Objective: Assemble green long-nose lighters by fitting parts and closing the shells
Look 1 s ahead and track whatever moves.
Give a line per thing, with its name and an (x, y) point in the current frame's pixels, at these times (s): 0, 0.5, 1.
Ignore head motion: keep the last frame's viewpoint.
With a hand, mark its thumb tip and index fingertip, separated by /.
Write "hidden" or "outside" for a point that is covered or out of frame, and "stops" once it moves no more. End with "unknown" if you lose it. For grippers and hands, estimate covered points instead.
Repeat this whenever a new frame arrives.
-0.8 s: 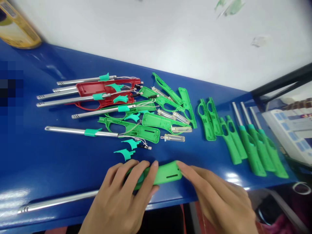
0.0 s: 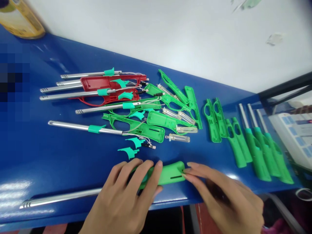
right hand: (195, 175)/(190, 171) (200, 183)/(184, 166) (206, 193)/(185, 172)

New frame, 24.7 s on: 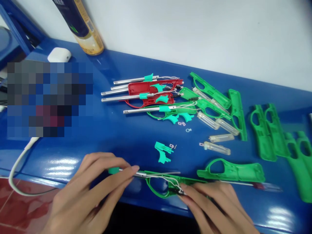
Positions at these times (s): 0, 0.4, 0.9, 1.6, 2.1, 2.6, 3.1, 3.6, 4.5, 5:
metal nozzle tube with teal collar and wires: (126, 172) (127, 171) (133, 173) (125, 171) stops
teal plastic trigger: (163, 157) (164, 158) (158, 165) (167, 185) (166, 185) (167, 186) (168, 187) (169, 186) stops
left hand: (120, 175)/(137, 168) (147, 154)/(163, 155) (140, 162)/(153, 161) (137, 193)/(159, 183) (139, 183)/(158, 179) (142, 176)/(159, 180) (142, 176)/(160, 181) (142, 176)/(163, 180) (138, 177)/(163, 179) (154, 186)/(164, 179)

